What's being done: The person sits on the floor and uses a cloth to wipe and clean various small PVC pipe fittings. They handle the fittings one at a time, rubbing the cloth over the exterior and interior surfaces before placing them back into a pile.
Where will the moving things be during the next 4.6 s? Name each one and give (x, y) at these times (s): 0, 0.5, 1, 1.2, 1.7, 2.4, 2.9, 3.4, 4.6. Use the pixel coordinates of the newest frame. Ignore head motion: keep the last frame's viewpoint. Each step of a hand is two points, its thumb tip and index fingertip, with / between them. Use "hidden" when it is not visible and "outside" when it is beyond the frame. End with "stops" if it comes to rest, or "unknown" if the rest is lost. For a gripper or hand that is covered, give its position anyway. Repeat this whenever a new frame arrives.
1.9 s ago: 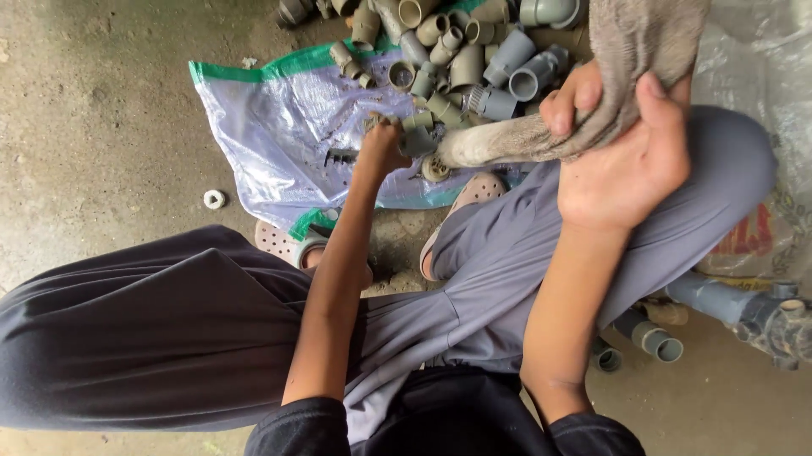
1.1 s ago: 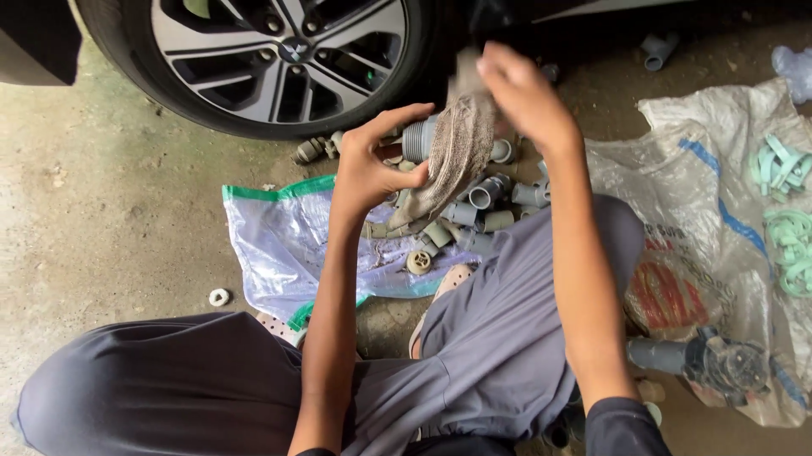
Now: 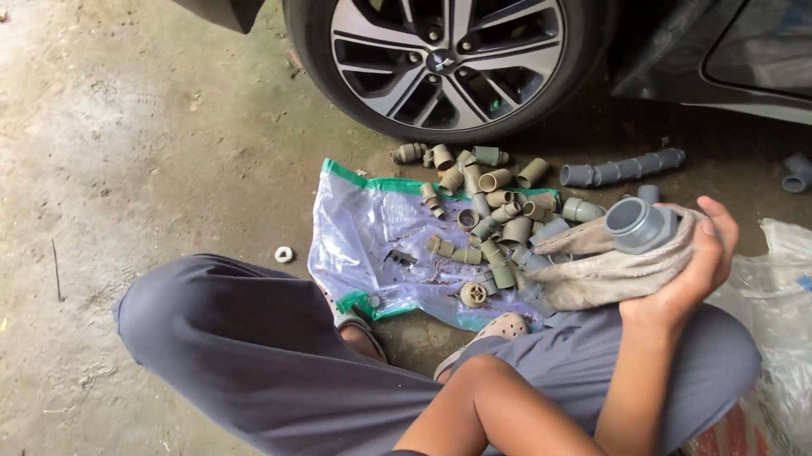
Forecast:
dirty beige cloth: (622, 269) (611, 265) (640, 258) (642, 249) (648, 267) (663, 286) (629, 297) (652, 283) (674, 279)
grey threaded PVC adapter: (641, 225) (629, 221) (643, 218) (633, 213) (648, 222) (645, 248) (632, 257) (642, 244) (658, 241)
left hand: (736, 320)/(746, 276) (679, 251)/(672, 227) (661, 200)/(691, 157) (613, 222)/(627, 177) (604, 216)/(650, 228) (623, 263)/(652, 240) (623, 267)/(664, 256) (629, 261)/(648, 223) (638, 251)/(649, 220)
right hand: (709, 229)/(701, 205) (692, 223)/(683, 199) (713, 218)/(702, 206) (701, 209)/(695, 198) (720, 213)/(696, 200) (716, 247)/(703, 226) (676, 227)/(648, 215) (706, 235)/(692, 221) (730, 249)/(722, 227)

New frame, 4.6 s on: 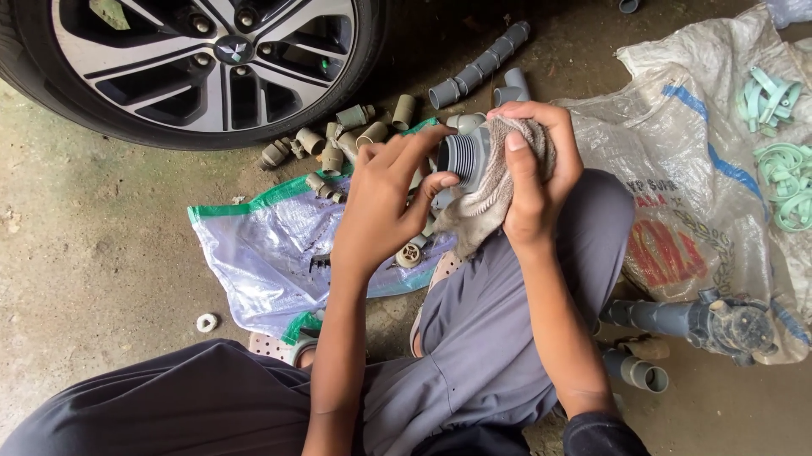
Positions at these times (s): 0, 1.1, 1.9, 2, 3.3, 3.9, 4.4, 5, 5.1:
dirty beige cloth: (492, 187) (487, 188) (505, 185) (505, 184) (497, 175) (442, 195) (398, 217) (375, 202) (380, 204)
grey threaded PVC adapter: (464, 157) (458, 157) (473, 151) (478, 149) (457, 160) (418, 162) (361, 200) (335, 213) (341, 216)
left hand: (453, 175)/(452, 137) (456, 176)/(457, 143) (443, 180)/(466, 134) (474, 194)/(463, 108) (454, 185)/(458, 144) (411, 191)/(426, 122) (362, 214)/(355, 184) (317, 209)/(334, 196) (325, 213)/(339, 199)
right hand: (518, 136)/(509, 113) (508, 139)/(501, 118) (528, 133)/(520, 110) (536, 128)/(529, 107) (503, 126)/(502, 109) (457, 133)/(440, 123) (388, 174)/(382, 170) (358, 208)/(355, 164) (362, 209)/(359, 169)

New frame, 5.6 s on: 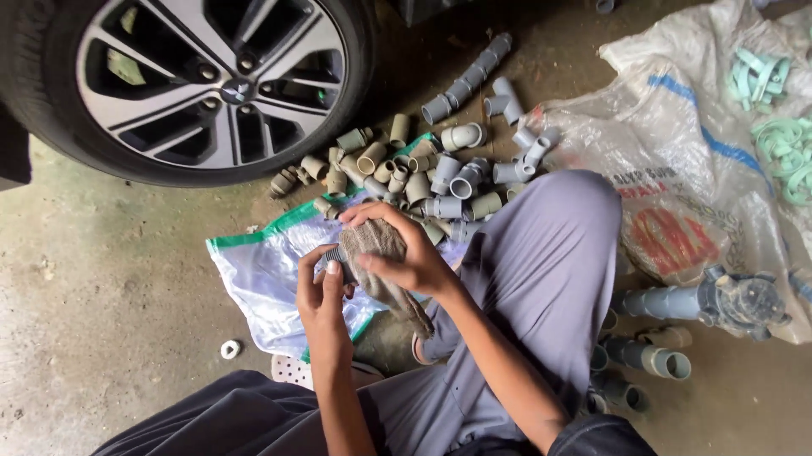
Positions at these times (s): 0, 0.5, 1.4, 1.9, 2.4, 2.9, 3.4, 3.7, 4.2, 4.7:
dirty beige cloth: (377, 257) (369, 261) (385, 221) (387, 218) (382, 223) (388, 226) (387, 226) (393, 220) (401, 216) (386, 222)
grey threaded PVC adapter: (337, 261) (336, 269) (352, 236) (353, 231) (349, 234) (356, 235) (357, 233) (360, 229) (363, 227) (354, 230)
left hand: (331, 265)/(334, 248) (343, 277)/(331, 254) (359, 257)/(345, 232) (358, 251)/(331, 216) (344, 249)/(337, 224) (364, 254)/(338, 219) (353, 249)/(344, 223) (350, 250)/(345, 225) (347, 248)/(341, 221) (341, 244)/(339, 214)
right hand: (356, 258)/(347, 220) (357, 240)/(350, 216) (369, 216)/(369, 188) (367, 214)/(373, 185) (369, 215)/(370, 186) (376, 207)/(374, 184) (393, 192)/(381, 179) (410, 184)/(394, 170) (429, 185)/(410, 168) (403, 192)/(375, 179)

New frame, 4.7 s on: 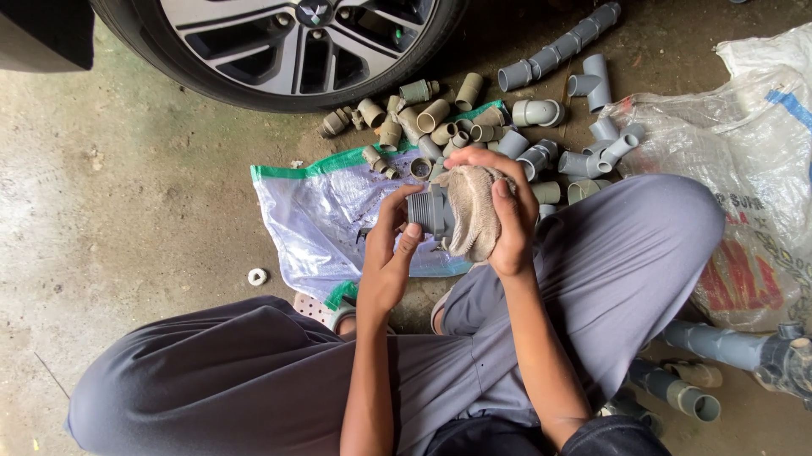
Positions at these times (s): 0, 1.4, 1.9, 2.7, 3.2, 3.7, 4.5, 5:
dirty beige cloth: (473, 212) (463, 229) (501, 188) (461, 184) (439, 201) (453, 212) (481, 211) (465, 214)
grey threaded PVC adapter: (431, 210) (433, 225) (461, 235) (441, 214) (412, 212) (415, 226) (442, 222) (433, 218)
left hand: (412, 221)/(414, 187) (451, 239)/(435, 199) (468, 259)/(471, 209) (450, 232)/(443, 184) (427, 218)/(413, 182) (436, 231)/(417, 193) (413, 222)/(418, 191) (420, 220)/(416, 194)
right hand: (504, 183)/(471, 160) (477, 198)/(483, 194) (496, 171)/(513, 147) (476, 187)/(475, 191) (454, 204)/(457, 184) (445, 202)/(430, 164) (484, 190)/(474, 175) (467, 189)/(449, 168)

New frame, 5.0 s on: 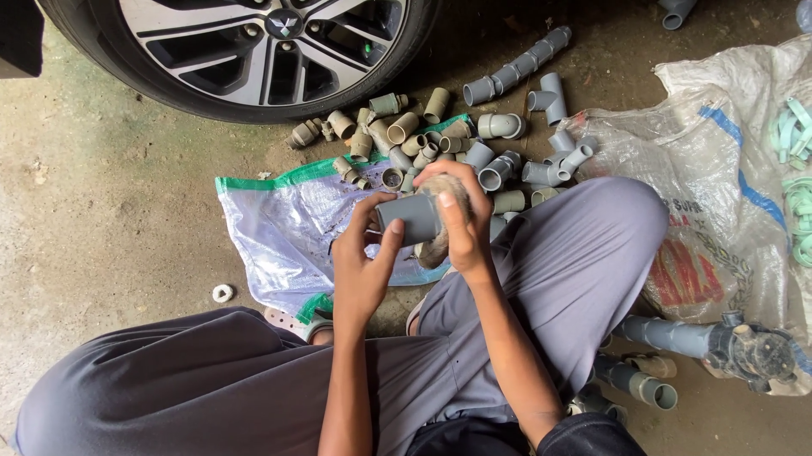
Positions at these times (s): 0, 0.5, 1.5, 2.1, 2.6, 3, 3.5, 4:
dirty beige cloth: (441, 215) (440, 227) (440, 205) (448, 203) (454, 213) (453, 219) (464, 221) (460, 231)
grey threaded PVC adapter: (410, 220) (412, 217) (409, 202) (420, 200) (426, 203) (431, 206) (436, 211) (437, 223)
left hand: (397, 223)/(393, 198) (419, 239)/(402, 197) (397, 209)/(387, 181) (406, 215)/(396, 174) (427, 225)/(398, 174) (412, 231)/(426, 198) (445, 247)/(403, 182) (389, 249)/(428, 215)
right hand: (444, 191)/(425, 172) (448, 174)/(423, 186) (446, 169)/(432, 174) (464, 165)/(442, 172) (463, 165)/(438, 175) (464, 167)/(439, 173) (475, 168)/(444, 173) (472, 177)/(443, 183)

